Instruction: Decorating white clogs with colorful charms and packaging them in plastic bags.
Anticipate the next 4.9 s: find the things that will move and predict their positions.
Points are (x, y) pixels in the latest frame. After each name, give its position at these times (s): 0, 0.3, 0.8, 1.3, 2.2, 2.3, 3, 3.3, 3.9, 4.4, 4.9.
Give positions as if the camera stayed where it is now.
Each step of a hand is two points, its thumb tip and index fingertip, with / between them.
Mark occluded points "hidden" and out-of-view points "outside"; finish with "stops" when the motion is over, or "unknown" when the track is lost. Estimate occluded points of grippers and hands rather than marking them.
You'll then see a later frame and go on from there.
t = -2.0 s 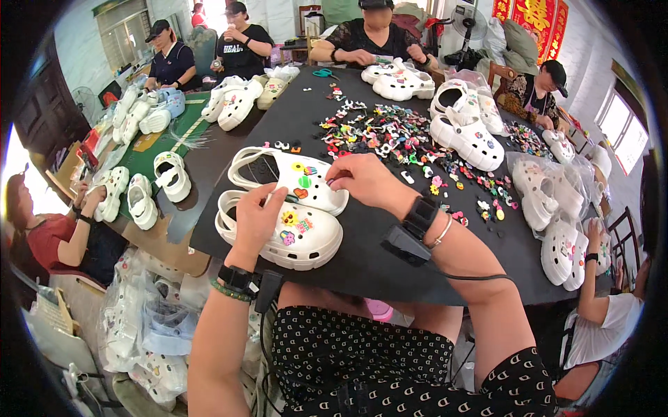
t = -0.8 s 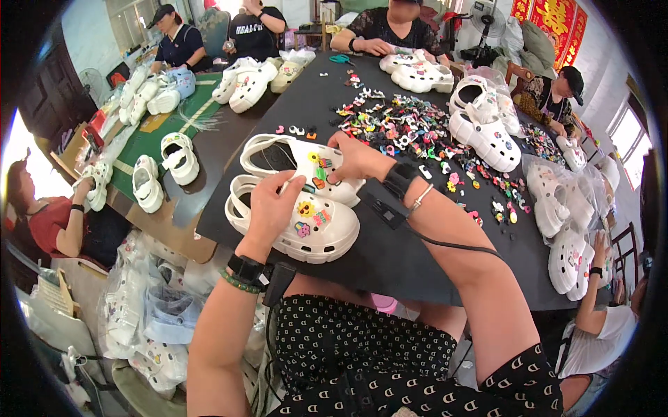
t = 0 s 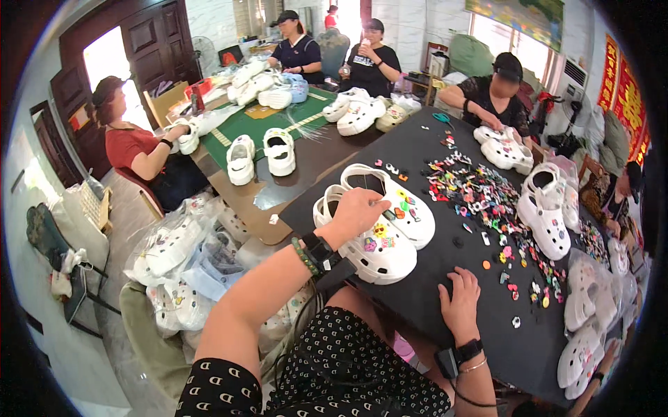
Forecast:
white clog with sun and cupcake charms: (369, 244) (323, 188) (264, 117) stops
white clog with rainbow and heart charms: (395, 203) (354, 163) (274, 100) stops
clear plastic bag with barcode label: hidden hidden hidden (164, 252) (175, 216) (177, 210) (403, 244) (400, 253) (413, 255) (417, 255) (426, 259)
white clog with purple and cartoon figure charms: hidden hidden hidden (163, 257) (170, 221) (172, 214) (376, 255) (375, 262) stops
left hand: (388, 202)/(379, 199) (331, 142)/(325, 144) (278, 179)/(276, 174) (218, 245)/(210, 232) (126, 225)/(136, 225) (127, 219)/(136, 219) (343, 194)/(351, 180) (346, 214)/(351, 196) (394, 335)/(386, 360) (426, 335)/(422, 354) (409, 350)/(402, 362)
right hand: (442, 290)/(451, 276) (443, 291)/(451, 279) (441, 289)/(449, 277) (451, 285)/(456, 273) (443, 290)/(450, 278) (443, 289)/(450, 278) (461, 284)/(470, 275) (458, 279)/(460, 278) (422, 336)/(417, 350) (429, 332)/(423, 344) (463, 266)/(459, 277)

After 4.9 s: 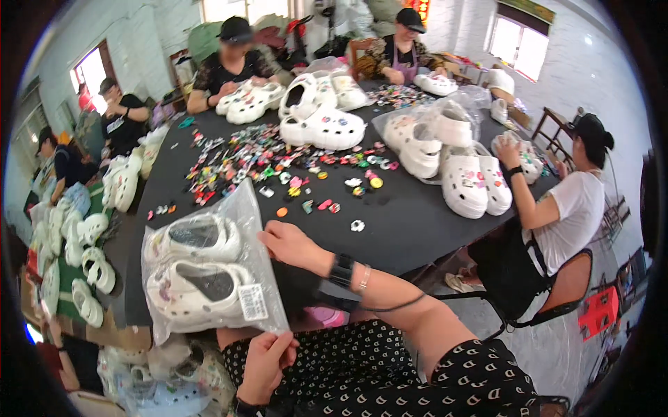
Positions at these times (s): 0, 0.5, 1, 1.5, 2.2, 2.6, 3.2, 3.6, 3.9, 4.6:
clear plastic bag with barcode label: (209, 267) (205, 269) (193, 276) (198, 278) (177, 279) (177, 282) (212, 295) (182, 320) (144, 326) (130, 395)
white clog with purple and cartoon figure charms: (202, 294) (202, 294) (202, 294) (202, 294) (202, 294) (188, 288) (234, 318) (267, 307) (235, 251) (224, 269)
white clog with star and panda charms: (194, 240) (194, 240) (194, 240) (194, 240) (194, 240) (183, 241) (195, 258) (232, 247) (239, 189) (264, 230)
left hand: (287, 333)/(294, 346) (235, 330)/(233, 328) (214, 289)/(210, 289) (215, 296)/(211, 298) (208, 285)/(204, 287) (203, 291)/(198, 289) (161, 303)/(163, 292) (99, 339)/(100, 338) (89, 374)/(91, 374) outside/(113, 410)
right hand: (259, 234)/(268, 243) (256, 218)/(268, 215) (270, 273)/(276, 267) (261, 204)/(270, 214) (237, 270)/(227, 255) (214, 261)/(206, 240) (248, 282)/(236, 270) (285, 271)/(271, 257) (258, 230)/(265, 216) (220, 384)/(152, 312)

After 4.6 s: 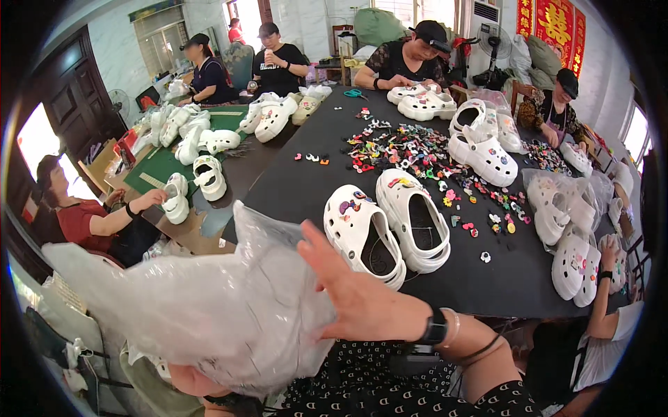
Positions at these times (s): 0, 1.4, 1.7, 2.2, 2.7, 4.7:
clear plastic bag with barcode label: (214, 308) (305, 243) (349, 237) (378, 251) (371, 249) (421, 279)
left hand: (181, 345)/(164, 308) (323, 288)/(316, 280) (342, 263)/(332, 252) (368, 271)/(358, 252) (369, 276)/(360, 255) (409, 325)/(403, 267)
right hand: (319, 335)/(302, 243) (429, 367)/(429, 346) (503, 404)/(512, 398) outside outside (425, 287)/(436, 263)

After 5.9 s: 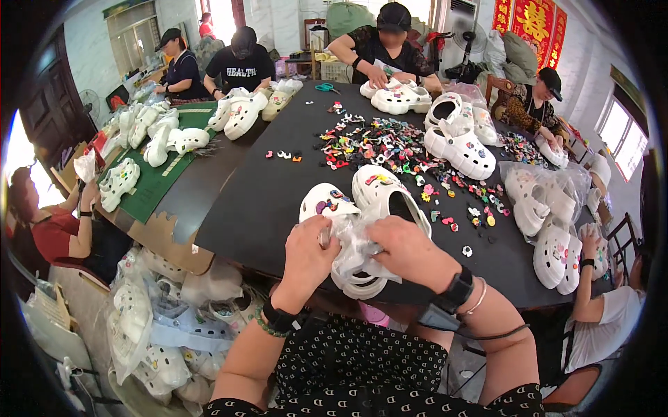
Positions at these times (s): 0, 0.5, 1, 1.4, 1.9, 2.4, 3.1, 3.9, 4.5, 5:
clear plastic bag with barcode label: (357, 247) (349, 237) (353, 245) (340, 237) (339, 239) hidden hidden hidden hidden hidden
white clog with purple and cartoon figure charms: (336, 224) (333, 229) (333, 231) (335, 230) (336, 234) (338, 234) (301, 210) (299, 188) stops
white clog with star and panda charms: (389, 201) (389, 201) (389, 201) (389, 201) (389, 201) (389, 201) (350, 238) (324, 241) (321, 244) (320, 246)
left hand: (336, 241)/(329, 221) (338, 244)/(334, 228) (338, 244)/(333, 229) (337, 243)/(332, 230) (334, 246)/(329, 231) (333, 241)/(322, 221) (288, 198)/(301, 189) (317, 204)/(330, 209) (326, 232)/(330, 226) (317, 240)/(320, 232)
right hand: (375, 256)/(370, 239) (364, 235)/(354, 208) (369, 254)/(368, 247) (349, 233)/(347, 224) (349, 229)/(342, 215) (350, 225)/(347, 202) (348, 288)/(364, 262) (334, 327)/(326, 312) (383, 310)/(378, 299) (464, 248)/(465, 241)

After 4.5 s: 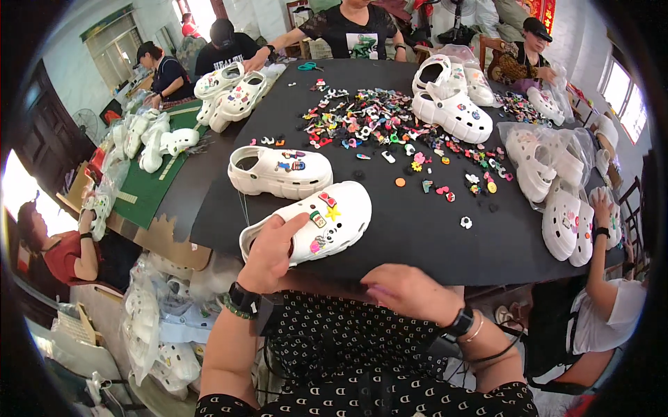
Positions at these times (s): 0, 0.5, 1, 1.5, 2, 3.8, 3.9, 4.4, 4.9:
white clog with star and panda charms: (310, 226) (312, 227) (315, 227) (331, 224) (334, 222) (311, 230) (313, 230) stops
small yellow-green charm: hidden (476, 189) (476, 189) (487, 196) (497, 202) (348, 226) stops
left hand: (308, 215)/(314, 208) (300, 223)/(305, 215) (305, 226)/(307, 215) (327, 225)/(328, 217) (326, 221)/(328, 213) (340, 234)/(348, 219) (341, 235)/(350, 219) (349, 233)/(349, 213) (346, 231)/(348, 224)
right hand: (374, 292)/(368, 282) (464, 220)/(465, 212) (483, 189)/(485, 185) (470, 197)/(476, 188) (496, 205)/(497, 197) (350, 223)/(331, 186) (353, 226)/(333, 189) (359, 225)/(336, 189) (360, 230)/(341, 204)

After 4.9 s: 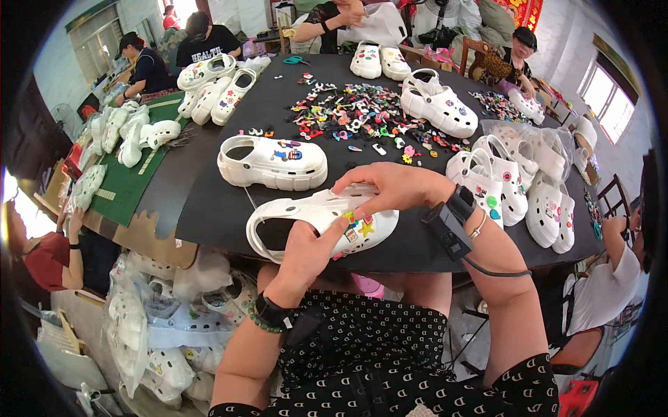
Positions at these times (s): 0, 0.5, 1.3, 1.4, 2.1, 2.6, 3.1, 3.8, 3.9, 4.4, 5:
white clog with purple and cartoon figure charms: (272, 163) (272, 163) (272, 163) (272, 163) (249, 158) (130, 153) (163, 174) stops
white clog with star and panda charms: (322, 223) (319, 221) (276, 203) (275, 202) (252, 203) (154, 165) (132, 181) stops
small yellow-green charm: (349, 216) (340, 220) (277, 182) (277, 182) (268, 179) hidden hidden hidden hidden hidden hidden
white clog with green and teal charms: (476, 190) (476, 190) (476, 190) (476, 190) (476, 190) (476, 190) (476, 190) (476, 190) (481, 198) (440, 162) (297, 204)
white clog with pink and gray charms: (504, 179) (504, 179) (504, 179) (504, 179) (504, 179) (504, 179) (504, 179) (504, 179) (507, 186) (480, 136) (300, 153)
left hand: (344, 221)/(345, 214) (340, 218)/(342, 208) (254, 171)/(237, 172) (230, 173)/(232, 154) (219, 188)/(215, 177) (135, 170)/(125, 167) (330, 122)/(330, 106) (495, 188)/(495, 149) (498, 190)/(494, 164) (453, 150)/(446, 117) (284, 172)/(278, 168)
right hand: (360, 219)/(338, 194) (351, 218)/(334, 192) (389, 237)/(388, 223) (390, 236)/(389, 222) (396, 238)/(393, 224) (400, 241)/(396, 227) (383, 237)/(383, 223) (368, 242)/(367, 220) (370, 239)/(370, 217) (378, 239)/(381, 223) (389, 237)/(388, 223)

